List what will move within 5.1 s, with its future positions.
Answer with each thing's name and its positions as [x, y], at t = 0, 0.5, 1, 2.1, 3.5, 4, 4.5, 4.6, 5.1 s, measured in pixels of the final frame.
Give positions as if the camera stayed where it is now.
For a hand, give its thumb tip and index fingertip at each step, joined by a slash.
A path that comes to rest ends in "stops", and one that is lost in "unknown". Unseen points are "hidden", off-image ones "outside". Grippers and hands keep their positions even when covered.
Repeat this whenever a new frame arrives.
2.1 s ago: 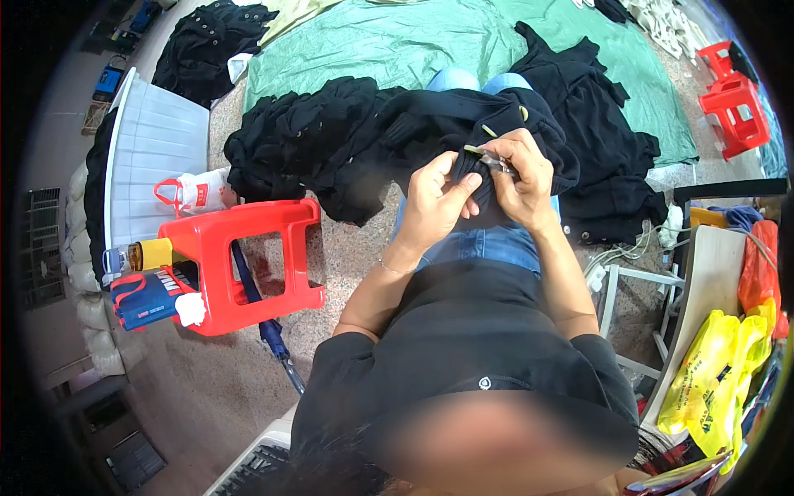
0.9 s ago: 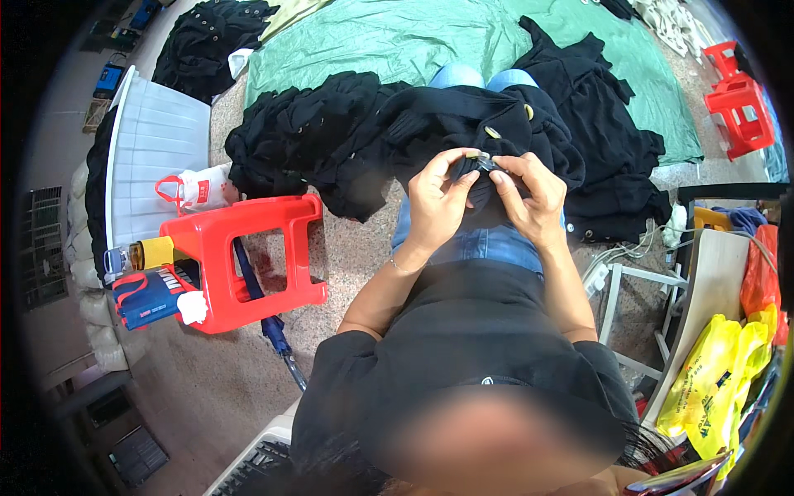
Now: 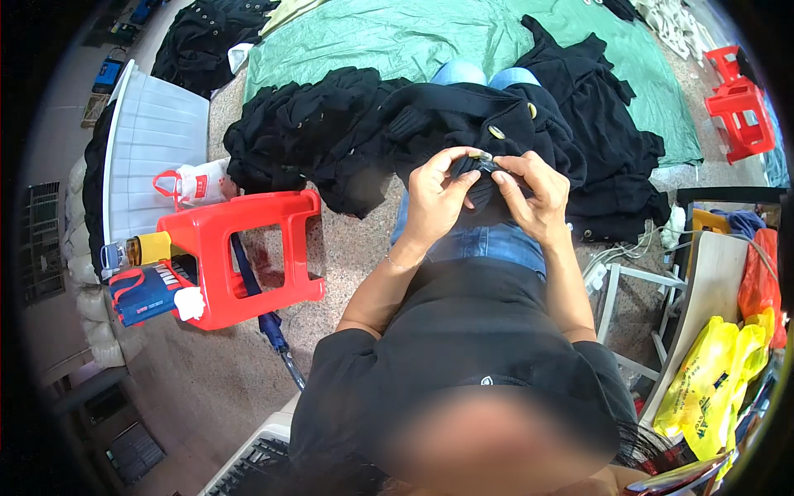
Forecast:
black knit cardigan with metal buttons: [480, 131] [480, 131] [479, 131] [486, 142] hidden [705, 97] [538, 63] stops
small thread snips: [494, 166] [494, 165] [494, 163] hidden hidden [781, 263] [571, 229] [572, 210] hidden
left hand: [476, 172]/[477, 153] [477, 170]/[475, 150] [476, 171]/[476, 153] [406, 153]/[395, 130] unknown
right hand: [497, 175]/[502, 161] [492, 175]/[497, 163] [495, 172]/[497, 163] [453, 193]/[460, 164] unknown

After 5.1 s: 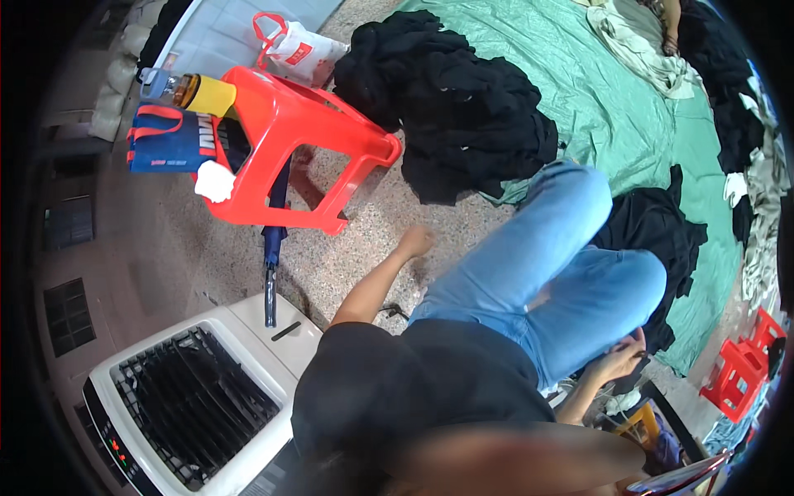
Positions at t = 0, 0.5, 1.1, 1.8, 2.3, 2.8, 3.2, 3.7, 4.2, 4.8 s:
black knit cardigan with metal buttons: hidden hidden hidden [467, 103] [472, 91] [658, 297] [608, 251] [610, 276] [672, 305] [563, 232]
small thread snips: hidden hidden hidden [636, 305] [632, 283] [621, 315] [613, 336] hidden hidden [563, 301]
left hand: [432, 237]/[431, 234] [474, 262]/[472, 263] [482, 254]/[476, 249] [461, 111]/[458, 73] [447, 57]/[461, 42] unknown
right hand: [641, 338]/[635, 323] [630, 310]/[623, 301] [621, 277]/[616, 274] [638, 287]/[634, 285] [637, 263]/[631, 259] [642, 285]/[668, 247] [612, 319]/[608, 317] [628, 294]/[639, 299] [635, 439]/[661, 439] [543, 297]/[558, 280]

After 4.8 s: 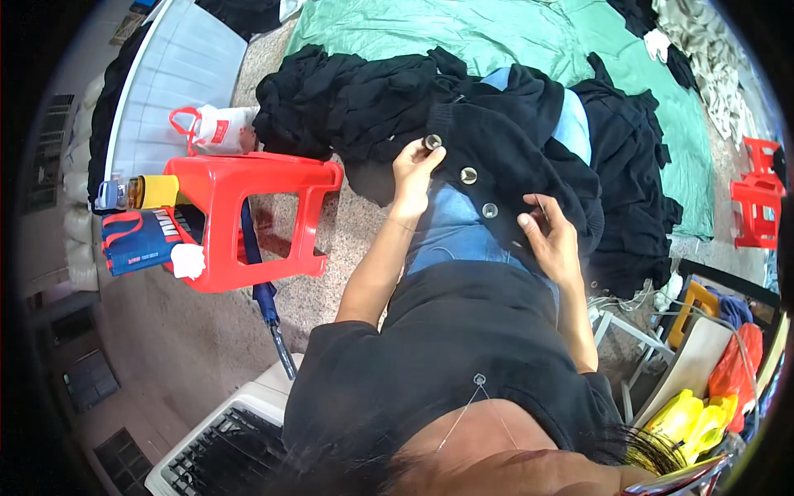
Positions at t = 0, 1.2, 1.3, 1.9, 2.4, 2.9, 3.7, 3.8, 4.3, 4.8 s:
black knit cardigan with metal buttons: [509, 155] [513, 139] [513, 138] [517, 138] [515, 136] [510, 140] [515, 157] [516, 151] [526, 146] [522, 144]
small thread snips: [542, 213] [493, 174] [493, 173] [510, 184] [508, 177] [499, 168] [562, 190] [554, 182] [542, 176] [529, 165]
left hand: [442, 148]/[438, 138] [469, 159]/[474, 166] [469, 159]/[475, 165] [478, 167]/[480, 168] [481, 171]/[481, 162] [460, 155]/[464, 166] [468, 152]/[492, 159] [472, 148]/[493, 156] [509, 179]/[512, 151] [503, 176]/[496, 161]
right hand: [520, 219]/[527, 197] [488, 182]/[497, 164] [488, 181]/[496, 164] [498, 179]/[494, 158] [502, 171]/[499, 159] [500, 179]/[505, 165] [535, 167]/[538, 155] [527, 170]/[531, 156] [518, 165]/[520, 158] [522, 167]/[521, 155]

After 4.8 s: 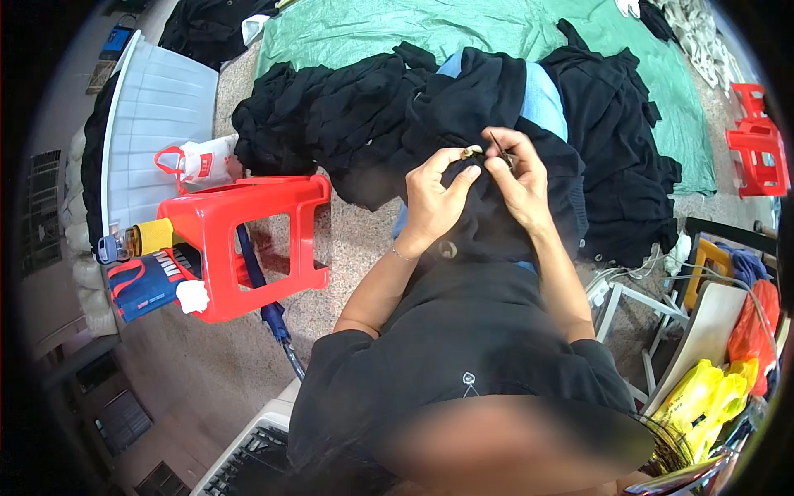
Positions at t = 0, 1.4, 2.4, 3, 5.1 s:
small thread snips: [501, 151] [488, 165] [495, 164] hidden [495, 168]
right hand: [493, 155]/[490, 142] [493, 172]/[498, 161] [501, 164]/[500, 158] [511, 146]/[512, 146] [499, 177]/[505, 168]

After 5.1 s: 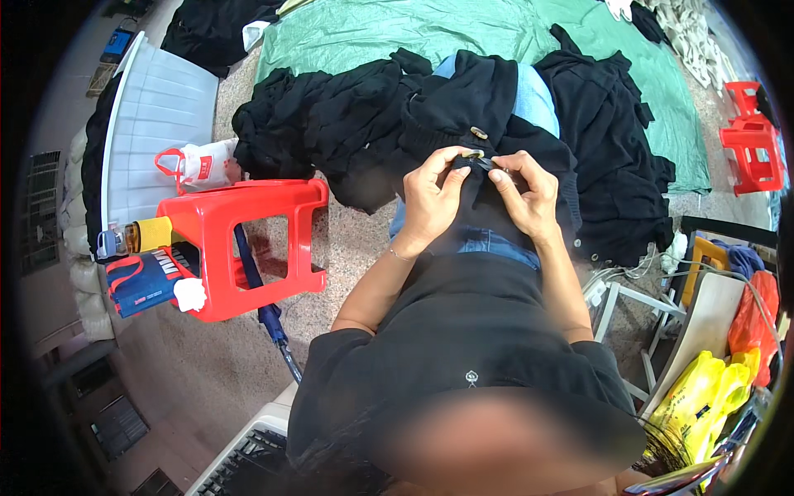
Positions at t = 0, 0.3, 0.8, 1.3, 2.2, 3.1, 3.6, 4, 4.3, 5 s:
small thread snips: [489, 165] [487, 164] [489, 166] [488, 166] [569, 111] [527, 173] [521, 175] [509, 165] [493, 167] [492, 168]
left hand: [465, 166]/[466, 150] [467, 169]/[468, 155] [467, 169]/[467, 154] [466, 172]/[468, 155] [495, 204]/[498, 180] [471, 164]/[476, 155] [481, 172]/[482, 149] [467, 166]/[465, 151] [470, 167]/[467, 153] [469, 172]/[465, 155]
right hand: [492, 173]/[498, 164] [490, 172]/[496, 164] [491, 174]/[500, 163] [490, 173]/[499, 165] [550, 99]/[546, 96] [508, 172]/[517, 151] [496, 168]/[494, 159] [510, 169]/[507, 161] [494, 174]/[501, 166] [493, 176]/[504, 167]

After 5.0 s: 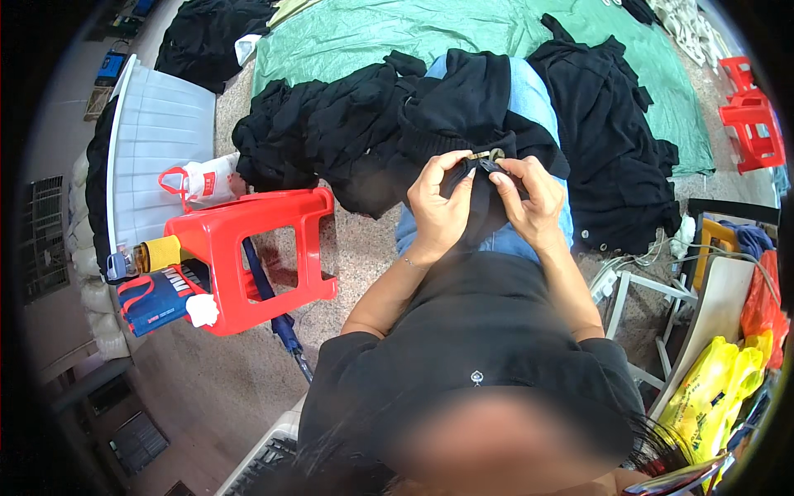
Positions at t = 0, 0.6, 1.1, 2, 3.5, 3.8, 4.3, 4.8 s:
small thread snips: [491, 166] [491, 166] [491, 165] [528, 93] [487, 166] stops
right hand: [493, 174]/[504, 165] [491, 173]/[502, 165] [491, 173]/[503, 164] [519, 94]/[523, 86] [493, 173]/[498, 163] [491, 169]/[496, 160] [495, 170]/[500, 161] [488, 174]/[495, 163]

